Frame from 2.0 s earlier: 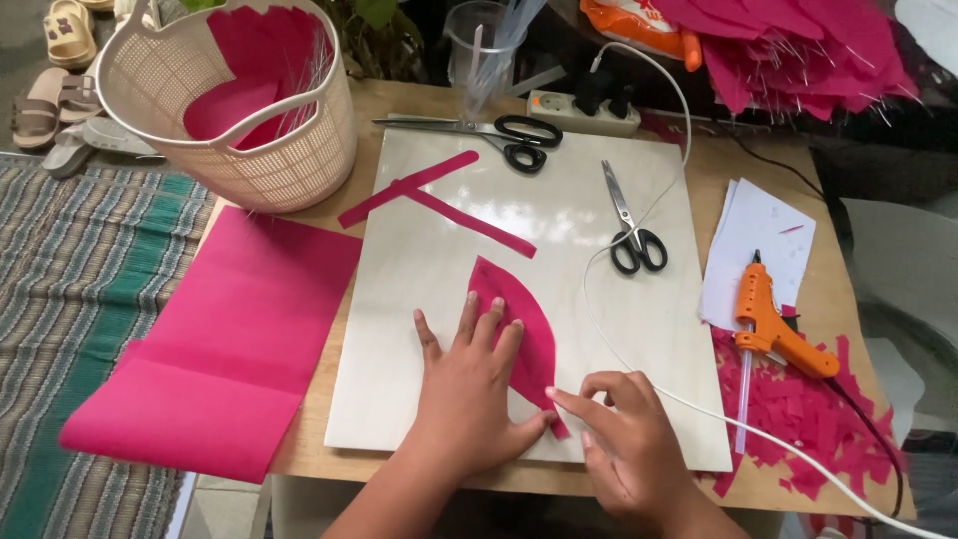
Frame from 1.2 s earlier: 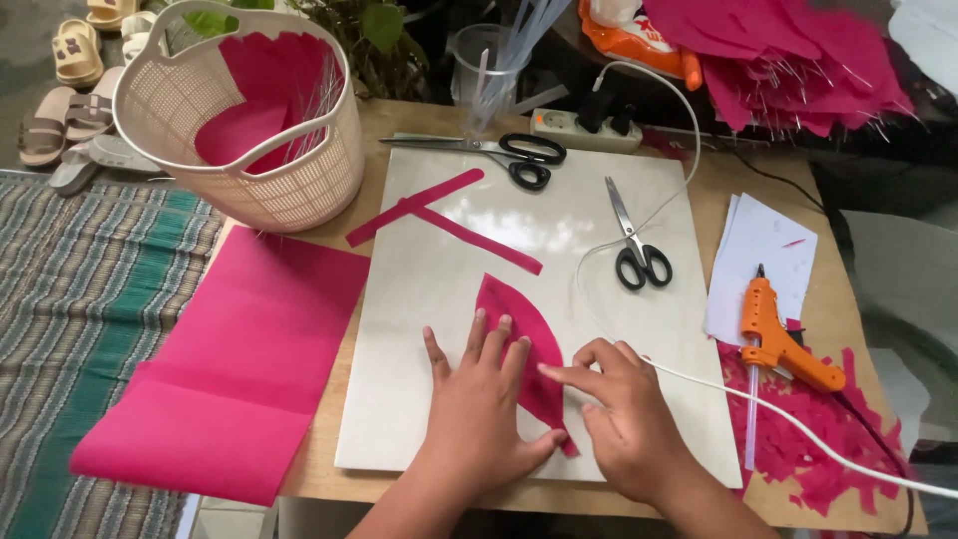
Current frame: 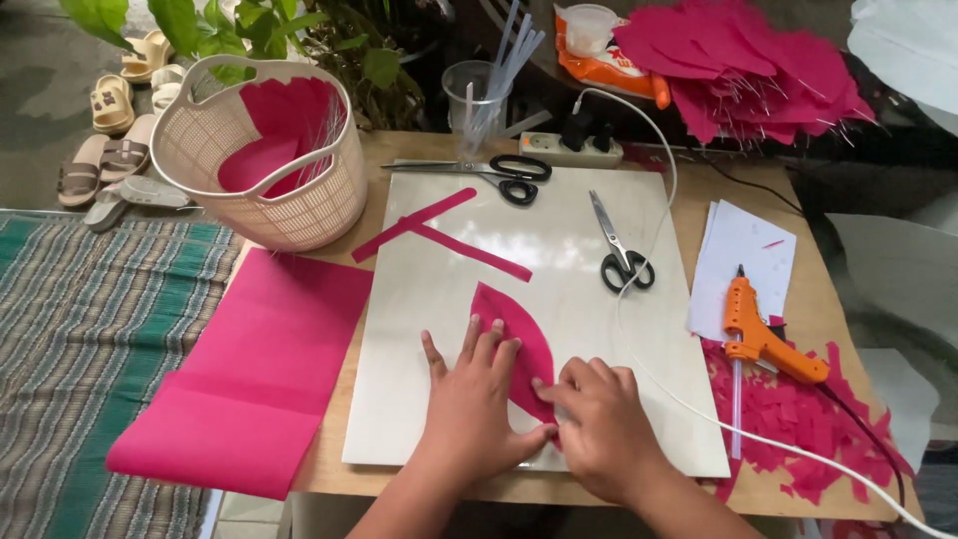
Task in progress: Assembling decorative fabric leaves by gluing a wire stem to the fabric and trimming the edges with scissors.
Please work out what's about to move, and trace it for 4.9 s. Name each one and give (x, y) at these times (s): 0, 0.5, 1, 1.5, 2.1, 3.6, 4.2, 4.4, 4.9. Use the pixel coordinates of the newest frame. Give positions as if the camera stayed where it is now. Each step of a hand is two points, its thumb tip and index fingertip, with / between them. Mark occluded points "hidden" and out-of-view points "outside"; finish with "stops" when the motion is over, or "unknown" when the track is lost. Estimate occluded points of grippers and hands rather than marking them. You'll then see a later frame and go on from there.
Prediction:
small black-handled scissors: (618, 250) (618, 250) (618, 250) (618, 250) (611, 252) (607, 411) (589, 409) stops
left hand: (548, 433)/(510, 344) (547, 432)/(508, 345) (542, 432)/(506, 345) (551, 423)/(507, 350) (524, 442)/(543, 413) (527, 405)/(526, 404) (529, 411)/(524, 408) (528, 413)/(522, 409) (529, 422)/(523, 418)
right hand: (572, 427)/(538, 394) (577, 437)/(540, 408) (557, 428)/(535, 394) (626, 392)/(582, 363) (610, 280)/(630, 267) (653, 445)/(630, 387) (630, 426)/(603, 384) stops

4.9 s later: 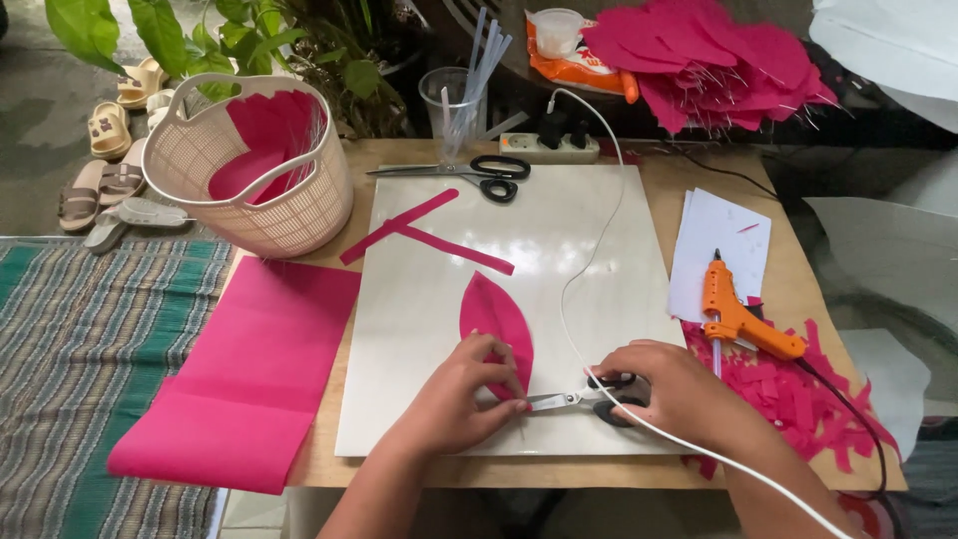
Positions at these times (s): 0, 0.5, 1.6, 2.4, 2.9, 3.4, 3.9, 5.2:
pink fabric leaf with wire stem: (497, 329) (498, 328) (495, 330) (495, 330) (495, 330) (495, 330) (494, 378) (549, 463)
small black-handled scissors: (582, 397) (578, 397) (648, 353) (650, 385) (626, 414) (608, 435) (583, 451) (604, 455)
left hand: (523, 410)/(517, 406) (522, 411)/(516, 405) (476, 347)/(472, 347) (409, 329)/(415, 317) (743, 500)/(747, 499) (663, 512)/(694, 497) (488, 461)/(510, 439) (565, 472)/(573, 453)
right hand: (619, 414)/(594, 374) (619, 412)/(594, 376) (672, 394)/(676, 353) (670, 423)/(674, 392) unknown

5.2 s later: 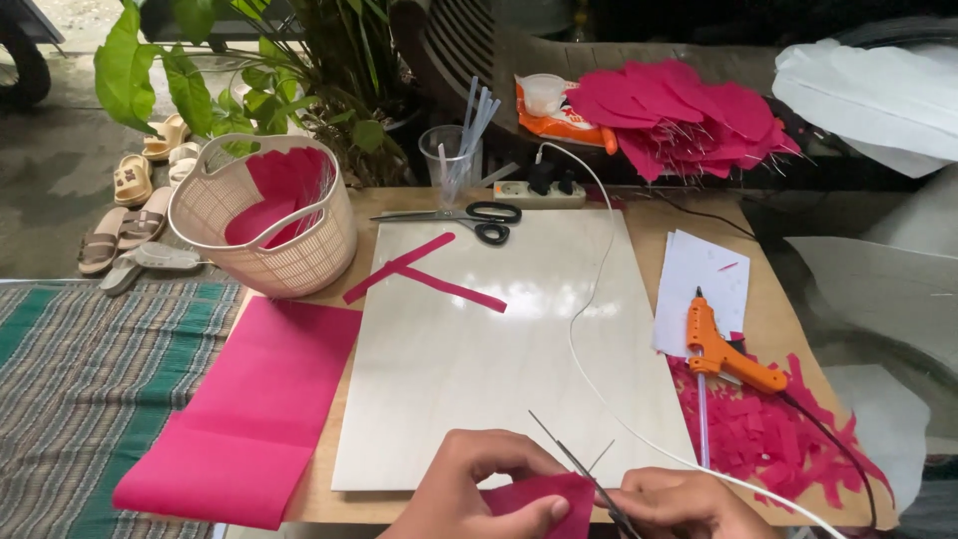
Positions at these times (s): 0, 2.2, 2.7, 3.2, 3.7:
pink fabric leaf with wire stem: (542, 499) (524, 507) (525, 506) (526, 506) (494, 491)
small black-handled scissors: (599, 491) hidden hidden (625, 487) (602, 427)
left hand: (558, 508)/(566, 488) (553, 524)/(538, 514) (551, 522)/(547, 512) (551, 522)/(542, 516) (513, 494)/(521, 474)

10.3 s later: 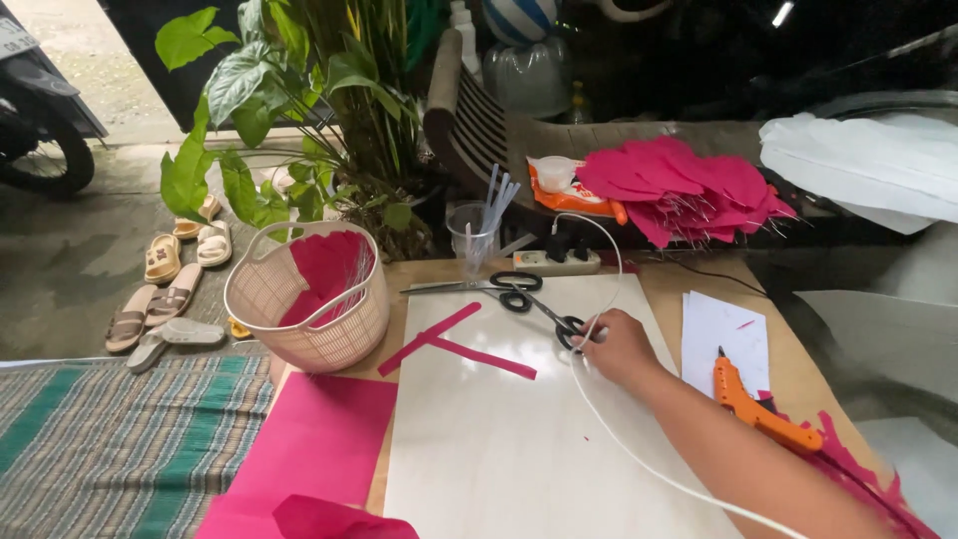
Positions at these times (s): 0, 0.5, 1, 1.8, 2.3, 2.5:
small black-handled scissors: (561, 322) (507, 291) (490, 287) stops
plain pink fabric leaf: hidden hidden (464, 475) (523, 477) (501, 470) (507, 476)
right hand: (577, 342)/(584, 341) (536, 304)/(538, 293) (549, 355)/(542, 349) (577, 482)/(569, 458) (566, 484)/(554, 462) (565, 466)/(555, 443)

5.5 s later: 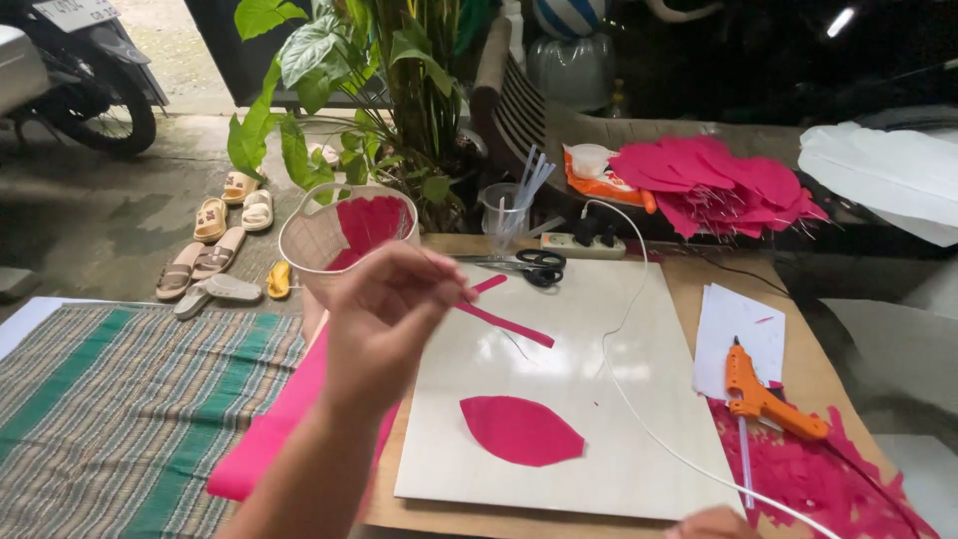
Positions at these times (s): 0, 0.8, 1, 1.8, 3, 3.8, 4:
thin wire stem: (494, 323) (521, 417) (522, 407) (512, 414) (513, 424) stops
left hand: (452, 296)/(444, 274) (512, 414)/(504, 396) (514, 403)/(505, 388) (497, 402)/(490, 391) (498, 411)/(488, 398) stops
right hand: (672, 532)/(665, 514) (614, 504)/(599, 474) (615, 493)/(597, 470) (593, 490)/(577, 467) (610, 487)/(585, 454) (600, 495)/(573, 456) (597, 496)/(571, 459)

